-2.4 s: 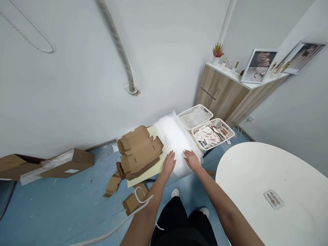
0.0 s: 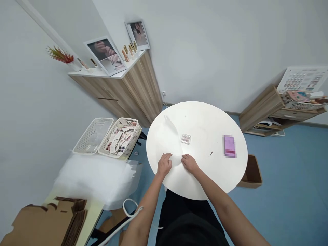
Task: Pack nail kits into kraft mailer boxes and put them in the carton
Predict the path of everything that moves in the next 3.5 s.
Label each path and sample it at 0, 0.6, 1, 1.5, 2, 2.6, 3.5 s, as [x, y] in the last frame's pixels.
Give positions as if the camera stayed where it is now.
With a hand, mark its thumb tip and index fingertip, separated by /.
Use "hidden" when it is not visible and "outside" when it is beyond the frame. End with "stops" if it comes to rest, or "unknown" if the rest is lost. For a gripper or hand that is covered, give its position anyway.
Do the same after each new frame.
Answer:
white foam wrap sheet: [168, 141] [171, 144] [170, 146] [170, 146] [170, 146] [170, 146] [176, 144]
small clear nail kit case: [186, 139] [186, 138] [186, 138] [177, 143] [172, 155] [180, 157] [179, 159]
left hand: [168, 159]/[173, 154] [179, 166]/[171, 153] [179, 166]/[171, 154] [176, 166]/[171, 154] [167, 174]/[165, 163] [172, 170]/[173, 162] [173, 165]/[176, 166]
right hand: [183, 161]/[181, 162] [190, 143]/[191, 135] [188, 142]/[188, 136] [179, 148]/[179, 138] [175, 159]/[173, 150] [183, 162]/[182, 152] [182, 170]/[181, 165]

